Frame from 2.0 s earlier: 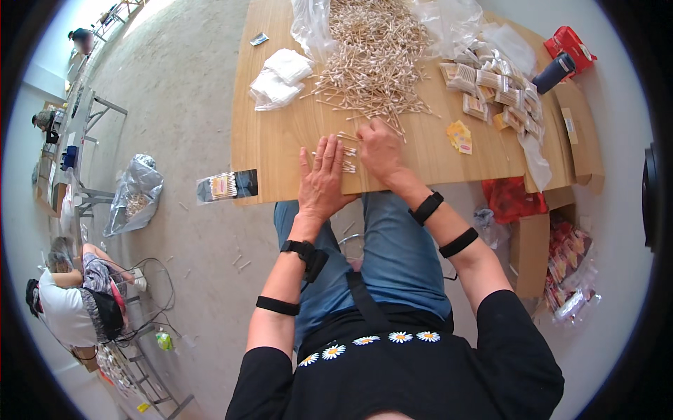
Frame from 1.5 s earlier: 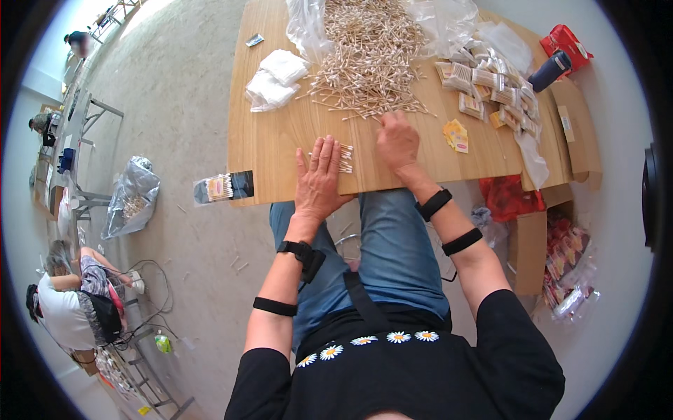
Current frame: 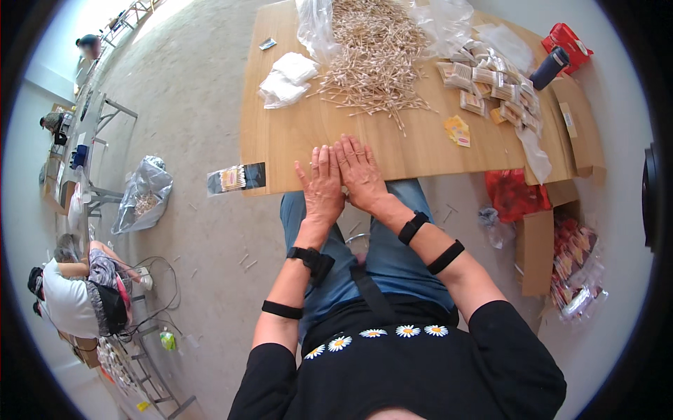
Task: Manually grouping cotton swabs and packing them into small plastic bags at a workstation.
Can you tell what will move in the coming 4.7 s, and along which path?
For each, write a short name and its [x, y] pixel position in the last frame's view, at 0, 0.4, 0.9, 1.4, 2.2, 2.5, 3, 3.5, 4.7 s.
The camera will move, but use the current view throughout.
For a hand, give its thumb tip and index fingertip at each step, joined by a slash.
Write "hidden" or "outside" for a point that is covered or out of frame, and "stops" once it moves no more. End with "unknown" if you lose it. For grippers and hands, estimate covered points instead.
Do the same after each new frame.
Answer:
left hand: [339, 189]/[329, 147] [337, 199]/[313, 152] [322, 191]/[301, 147] [325, 194]/[309, 148] [319, 191]/[305, 148] [318, 206]/[300, 163] [323, 200]/[308, 168] [321, 201]/[305, 169] [319, 183]/[306, 162]

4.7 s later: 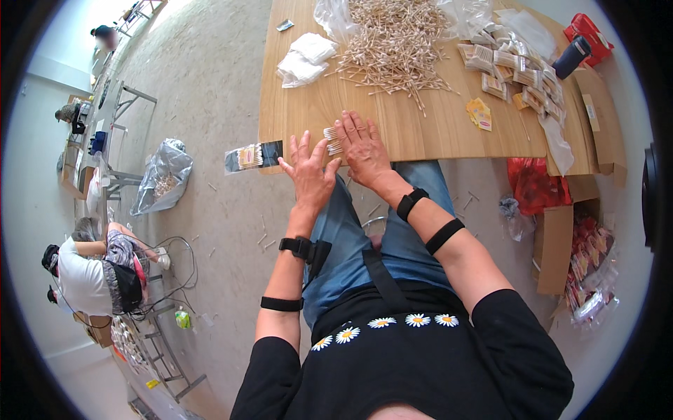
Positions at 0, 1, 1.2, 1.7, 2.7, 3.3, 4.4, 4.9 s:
left hand: [338, 163]/[325, 141] [331, 154]/[325, 138] [332, 155]/[325, 140] [330, 150]/[323, 135] [339, 178]/[319, 133] [333, 170]/[328, 130] [337, 165]/[327, 131] [264, 175]/[259, 177]
right hand: [349, 157]/[340, 123] [349, 158]/[339, 123] [351, 155]/[340, 124] [350, 154]/[339, 124] [340, 164]/[335, 126] [357, 170]/[358, 118] [349, 166]/[343, 129] [336, 178]/[330, 132]

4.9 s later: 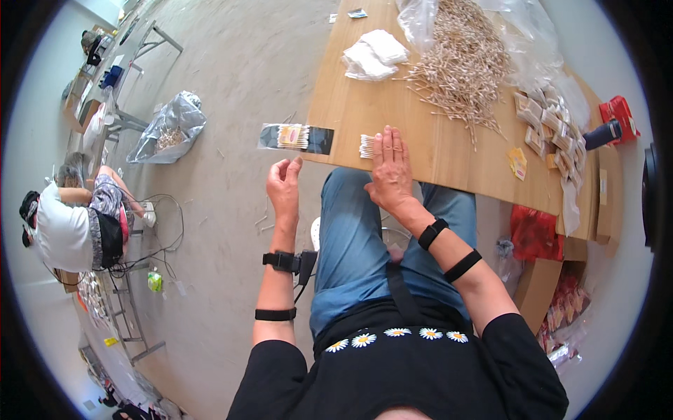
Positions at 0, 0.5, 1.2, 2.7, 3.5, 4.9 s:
bunch of cotton swabs: [372, 147] [335, 142] [317, 140] [318, 141] [311, 139] hidden
left hand: [301, 159]/[292, 159] [286, 123]/[291, 132] [289, 127]/[290, 130] [289, 125]/[291, 130] [271, 123]/[278, 128] [269, 130]/[278, 137]
right hand: [371, 182]/[381, 136] [347, 167]/[344, 128] [306, 179]/[325, 126] [313, 175]/[332, 127] [314, 174]/[330, 126] [320, 167]/[327, 124]

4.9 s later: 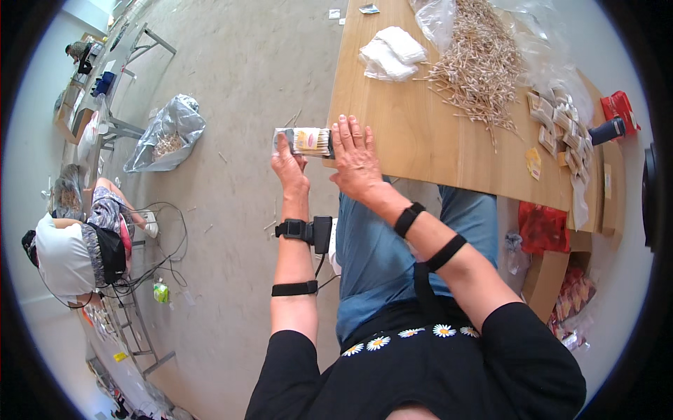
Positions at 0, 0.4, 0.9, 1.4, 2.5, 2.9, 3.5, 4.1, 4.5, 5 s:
bunch of cotton swabs: hidden hidden [433, 145] [439, 154] [437, 151] [438, 153] stops
left hand: [283, 133]/[291, 139] [294, 166]/[294, 170] [426, 179]/[420, 143] [430, 194]/[433, 150] [432, 198]/[436, 148] [429, 196]/[435, 149] [429, 197]/[438, 151] [429, 198]/[435, 151] [430, 199]/[437, 149] [431, 197]/[440, 144]
right hand: [337, 171]/[345, 126] [478, 141]/[491, 135] [449, 150]/[447, 144] [467, 136]/[463, 135] [467, 147]/[465, 146] [468, 142]/[466, 138] [458, 146]/[456, 141] [447, 145]/[448, 145] [447, 146]/[445, 147] [446, 131]/[445, 127]

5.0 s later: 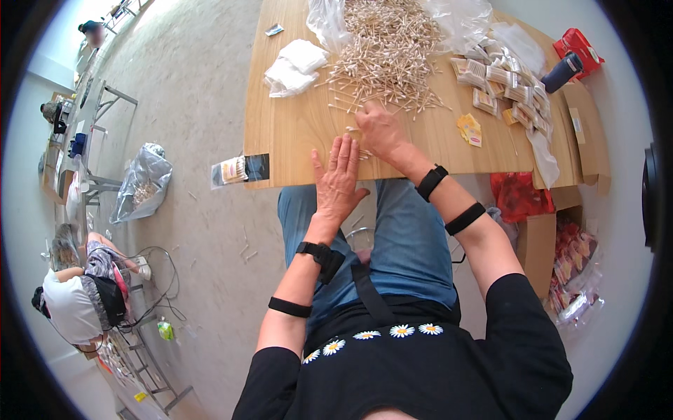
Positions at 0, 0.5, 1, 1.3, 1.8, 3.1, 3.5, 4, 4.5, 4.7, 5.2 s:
right hand: [363, 125]/[361, 121] [366, 122]/[364, 123] [368, 130]/[368, 129] [357, 123]/[359, 120] [374, 118]/[373, 116] [365, 122]/[363, 119] [349, 129]/[350, 127] [365, 132]/[365, 132] [366, 138]/[365, 138] [367, 140]/[366, 139] [367, 149]/[367, 146]

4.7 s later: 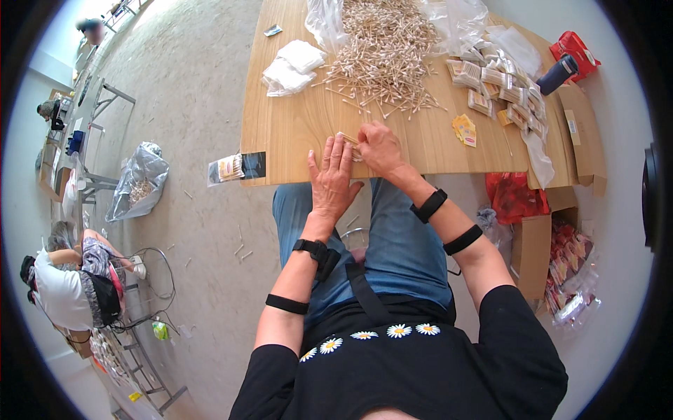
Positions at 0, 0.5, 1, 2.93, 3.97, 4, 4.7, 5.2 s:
right hand: [363, 140]/[362, 139] [363, 149]/[364, 146] [359, 145]/[359, 144] [354, 134]/[353, 132] [339, 121]/[340, 119] [342, 121]/[343, 119] [349, 137]/[350, 135] [350, 136]/[351, 129]

